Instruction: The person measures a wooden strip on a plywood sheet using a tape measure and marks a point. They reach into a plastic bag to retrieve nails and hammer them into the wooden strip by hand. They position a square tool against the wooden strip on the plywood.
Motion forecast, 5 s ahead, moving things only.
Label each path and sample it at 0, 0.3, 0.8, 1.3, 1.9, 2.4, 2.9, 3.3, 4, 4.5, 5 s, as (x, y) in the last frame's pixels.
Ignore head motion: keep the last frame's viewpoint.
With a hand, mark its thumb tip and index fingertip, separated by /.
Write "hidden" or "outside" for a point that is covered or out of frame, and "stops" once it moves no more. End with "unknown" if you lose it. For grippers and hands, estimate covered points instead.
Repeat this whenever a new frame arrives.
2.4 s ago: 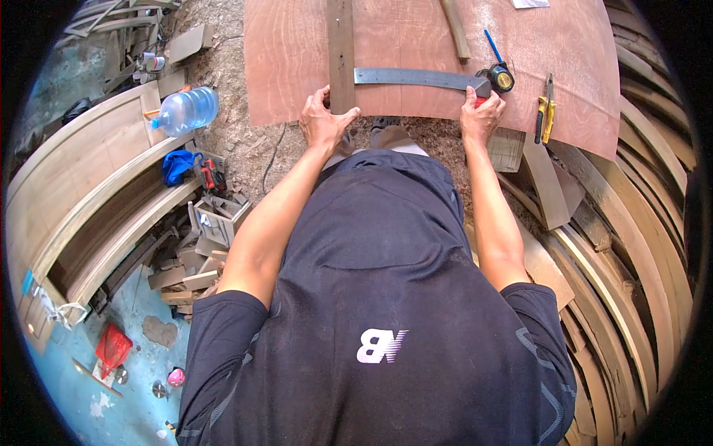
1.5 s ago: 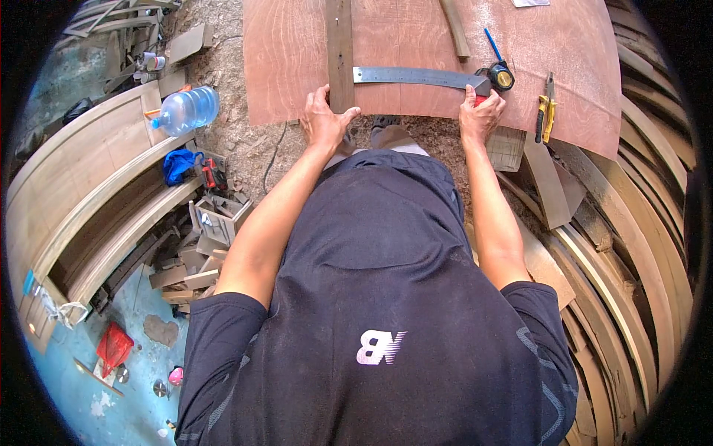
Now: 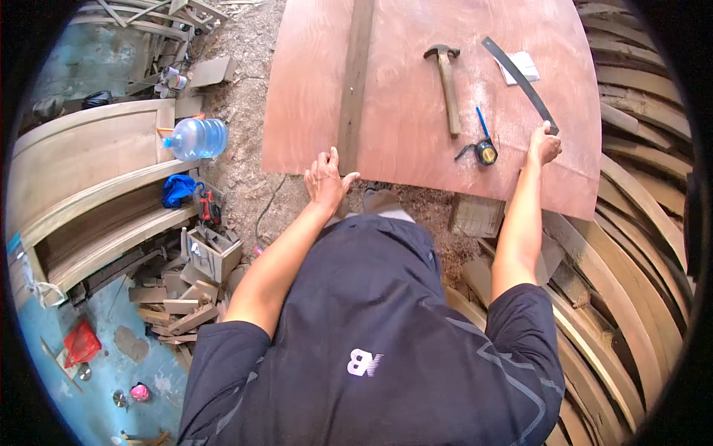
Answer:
claw hammer with wooden handle: (448, 83) (448, 83) (448, 83) (459, 78) (389, 84) (386, 89) (386, 98) (394, 97) (392, 94) (422, 80) (444, 99)
left hand: (358, 174)/(334, 148) (360, 176)/(336, 148) (364, 173)/(332, 142) (372, 119)/(339, 95) stops
right hand: (546, 124)/(552, 141) (538, 121)/(544, 140) (493, 94)/(514, 91) (451, 87)/(465, 81) (399, 102)/(399, 92) (397, 104)/(401, 100) (398, 111)/(399, 104) (402, 114)/(404, 105) (396, 117)/(399, 108) (425, 100)/(432, 93) (496, 95)/(510, 91)

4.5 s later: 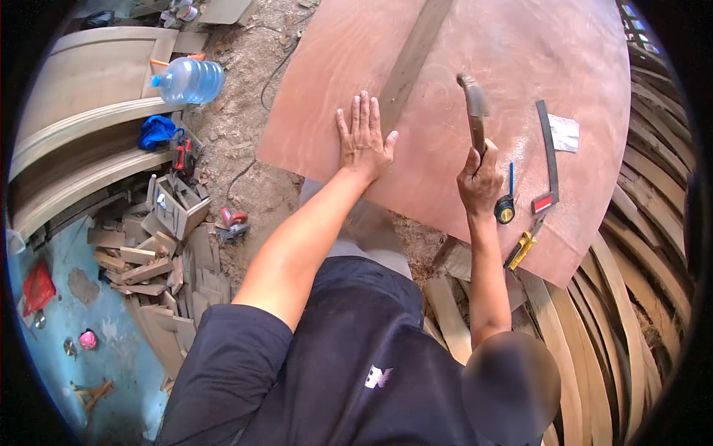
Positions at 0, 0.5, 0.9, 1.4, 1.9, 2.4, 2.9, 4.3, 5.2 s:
metal try square with red handle: (551, 155) (551, 155) (545, 154) (567, 204) (480, 299) (467, 250) (521, 180) (438, 185) (441, 186)
claw hammer with wooden handle: (476, 120) (482, 140) (482, 140) (482, 140) (505, 128) (534, 144) stops
blue pencil: (511, 178) (511, 178) (511, 178) (511, 178) (515, 188) (538, 186) stops
right hand: (473, 147)/(481, 141) (535, 159)/(549, 160) (549, 180)/(564, 171) (557, 234)/(569, 223) (456, 323)/(469, 317) (470, 273)/(485, 267) (514, 205)/(527, 198) (452, 200)/(459, 182) (453, 203)/(458, 187)

